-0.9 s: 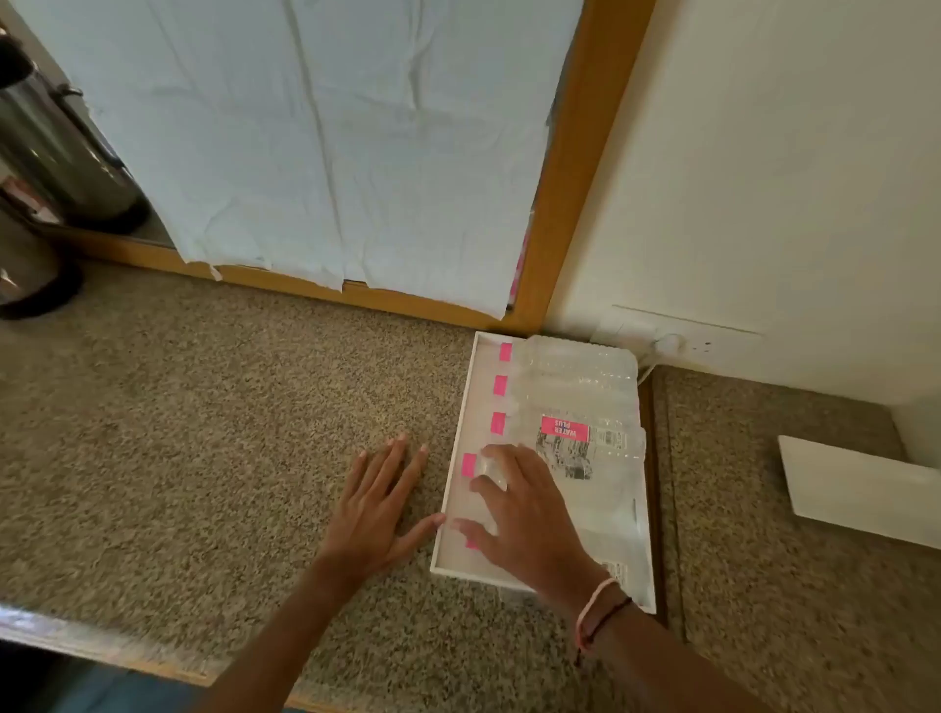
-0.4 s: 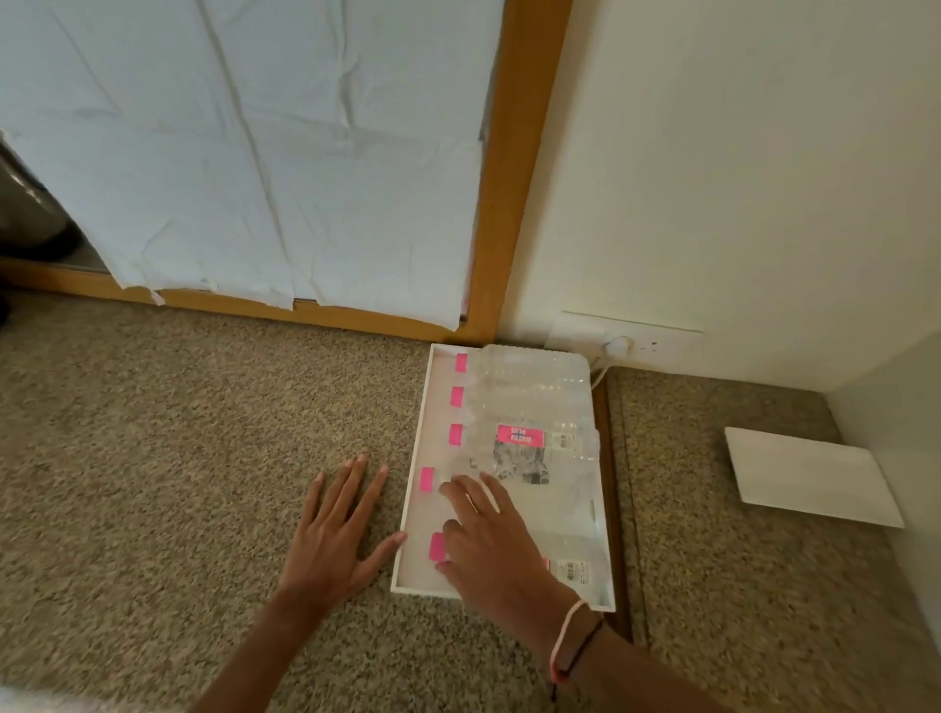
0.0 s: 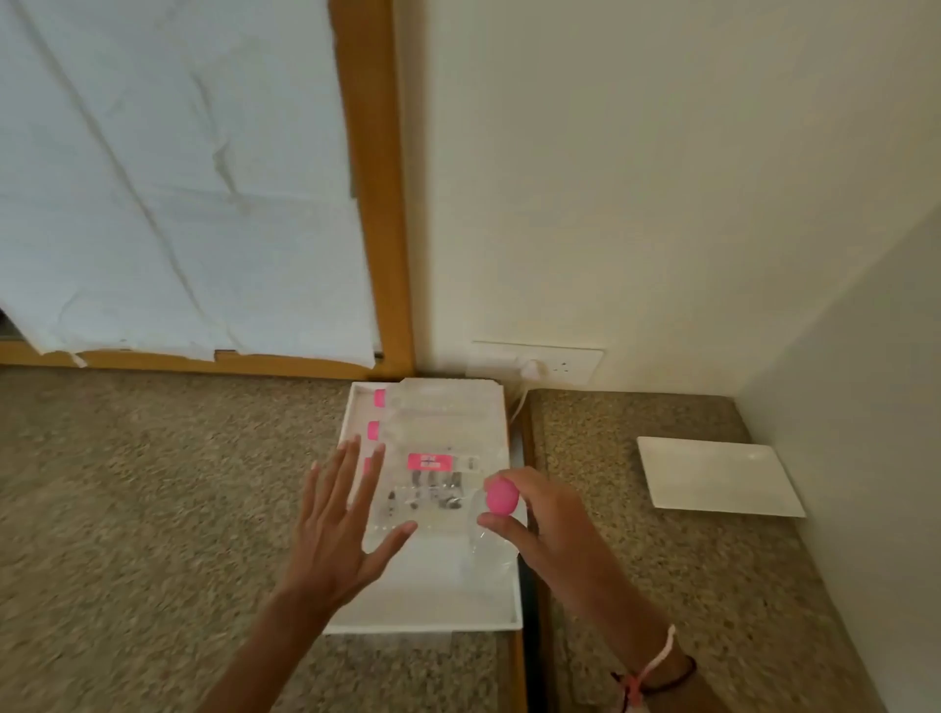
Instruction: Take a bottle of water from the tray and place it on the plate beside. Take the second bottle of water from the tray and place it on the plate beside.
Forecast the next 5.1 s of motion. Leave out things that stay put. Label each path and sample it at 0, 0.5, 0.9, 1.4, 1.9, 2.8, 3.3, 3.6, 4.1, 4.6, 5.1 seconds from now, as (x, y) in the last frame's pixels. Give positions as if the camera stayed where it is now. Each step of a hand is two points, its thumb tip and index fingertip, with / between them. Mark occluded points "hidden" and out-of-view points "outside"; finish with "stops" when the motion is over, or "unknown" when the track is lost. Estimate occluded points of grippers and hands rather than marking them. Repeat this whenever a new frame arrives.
clear water bottle with pink cap: (493, 532) (683, 445) (713, 448) stops
clear water bottle with pink cap: (434, 506) (434, 506) (434, 506) (434, 506) (434, 506) (420, 491) (504, 456) (715, 372) (824, 416) (758, 457) (764, 451)
left hand: (409, 521)/(377, 450) (609, 502)/(567, 431) (658, 506)/(616, 451) (659, 508)/(614, 456) (494, 486)/(449, 414) (329, 554)/(317, 496) (381, 521)/(359, 458) (543, 484)/(514, 420) (658, 498)/(623, 442) (660, 518)/(623, 466) (586, 482)/(549, 413)
right hand: (475, 511)/(482, 484) (696, 430)/(687, 399) (722, 436)/(710, 413) (722, 430)/(718, 406) (563, 429)/(561, 400) (400, 489)/(416, 458) (517, 440)/(526, 413) (763, 367)/(780, 336) (849, 399)/(858, 380) (770, 441)/(776, 421) (747, 406)/(769, 391)

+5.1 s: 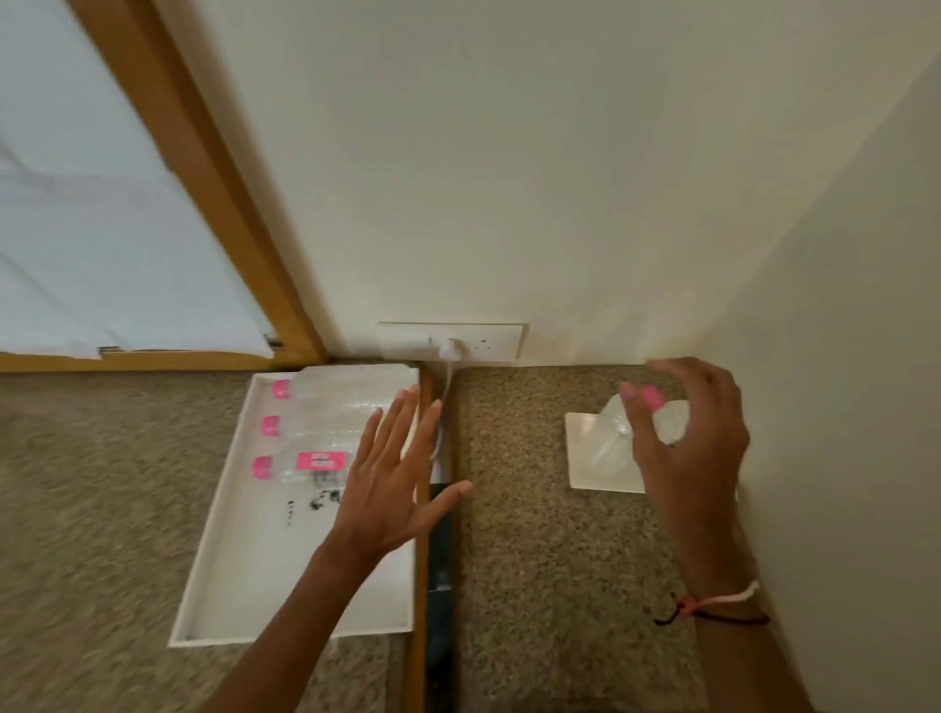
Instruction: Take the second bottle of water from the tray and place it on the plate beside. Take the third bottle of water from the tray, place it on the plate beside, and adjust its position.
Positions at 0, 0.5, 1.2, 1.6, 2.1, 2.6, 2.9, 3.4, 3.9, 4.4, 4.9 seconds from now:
clear water bottle with pink cap: (617, 429) (617, 429) (617, 429) (617, 429) (617, 429) (617, 429) (617, 429) (621, 438) (591, 441) (533, 449) (534, 443)
clear water bottle with pink cap: (672, 426) (672, 426) (672, 426) (672, 426) (672, 426) (672, 426) (672, 426) (676, 440) (644, 440) (584, 444) (585, 443)
clear water bottle with pink cap and label: (326, 462) (347, 461) (319, 477) (454, 404) (760, 355) (736, 439) (726, 441) (713, 452) (681, 448) (622, 448) (624, 448)
white rectangular plate: (644, 454) (644, 454) (644, 454) (644, 454) (644, 454) (644, 454) (644, 454) (650, 461) (620, 462) (573, 463) (569, 463)
left hand: (468, 479)/(437, 403) (193, 550)/(177, 489) (191, 555)/(192, 501) (339, 488)/(312, 419) (559, 476)/(526, 414) (604, 495)/(568, 438) (613, 497)/(576, 442) (648, 476)/(625, 426) (621, 469)/(598, 439) (559, 478)/(537, 439) (571, 471)/(523, 439)
right hand: (630, 390)/(655, 372) (256, 514)/(255, 474) (279, 464)/(300, 428) (450, 407)/(482, 357) (814, 342)/(845, 315) (755, 420)/(772, 398) (742, 424)/(759, 403) (686, 476)/(714, 444) (663, 463)/(685, 440) (616, 463)/(633, 441) (606, 469)/(638, 442)

